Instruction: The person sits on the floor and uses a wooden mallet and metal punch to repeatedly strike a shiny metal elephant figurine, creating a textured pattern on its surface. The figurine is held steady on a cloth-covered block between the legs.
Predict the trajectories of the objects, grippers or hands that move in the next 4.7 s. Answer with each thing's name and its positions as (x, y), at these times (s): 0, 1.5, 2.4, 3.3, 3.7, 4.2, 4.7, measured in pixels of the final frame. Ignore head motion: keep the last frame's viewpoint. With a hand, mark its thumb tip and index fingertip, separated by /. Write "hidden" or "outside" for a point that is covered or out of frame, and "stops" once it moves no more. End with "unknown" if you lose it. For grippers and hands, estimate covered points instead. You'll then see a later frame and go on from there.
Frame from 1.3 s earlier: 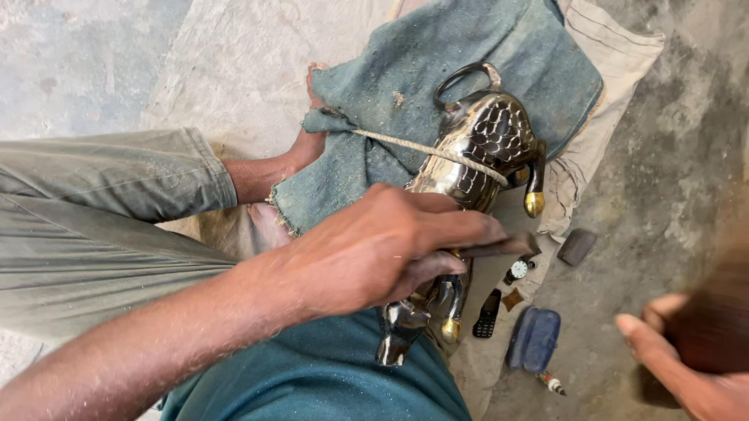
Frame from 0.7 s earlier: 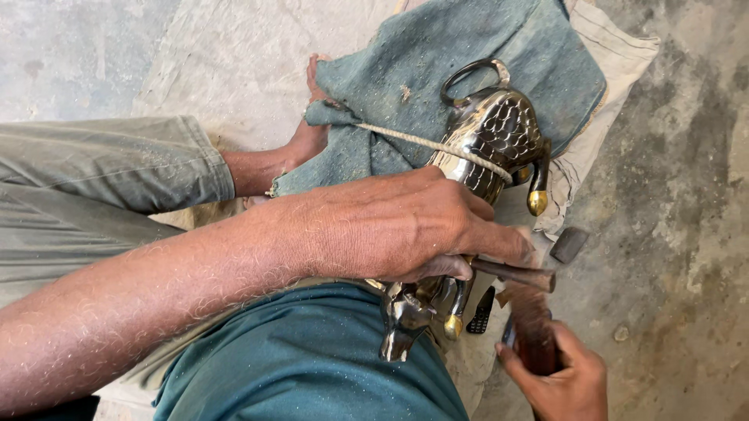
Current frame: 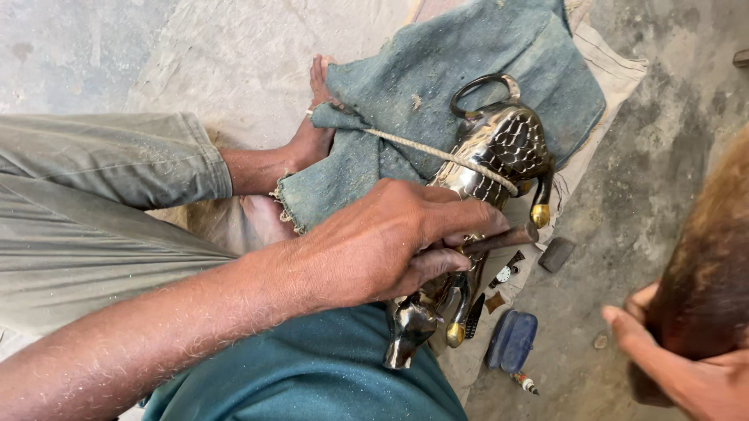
wooden mallet: (706, 269) (679, 373) (588, 220) (514, 289) (591, 340) (555, 342) (537, 339)
metal punch: (494, 241) (504, 273) (452, 216) (530, 202) (541, 278) (548, 305) (547, 308)
left hand: (474, 272)/(512, 219) (459, 290)/(525, 274) (443, 255)/(451, 215) (510, 244)/(542, 202) (505, 292)/(539, 278) (525, 272)/(566, 289) (524, 275)/(551, 293)
right hand: (610, 334)/(620, 295) (588, 367)/(607, 358) (630, 259)/(655, 251) (467, 301)/(479, 294) (527, 347)/(558, 320) (473, 349)/(503, 341) (487, 362)/(500, 358)

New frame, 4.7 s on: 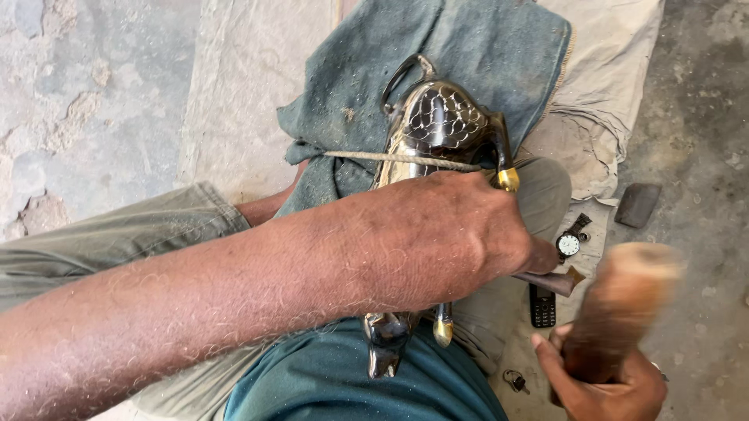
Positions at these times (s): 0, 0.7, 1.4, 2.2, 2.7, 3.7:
wooden mallet: (614, 313) (698, 347) (586, 359) (618, 255) (699, 293) (614, 127)
metal punch: (541, 280) (518, 248) (518, 306) (514, 241) (519, 259) (421, 231)
left hand: (500, 249)/(546, 261) (469, 239)/(546, 220) (491, 271)/(544, 289) (447, 253)/(518, 215) (471, 238)/(532, 233) (438, 267)/(408, 249)
right hand: (557, 351)/(573, 345) (603, 347)/(619, 342) (535, 344)/(556, 346) (614, 310)/(634, 284) (604, 305)/(632, 300) (675, 253)/(629, 189)

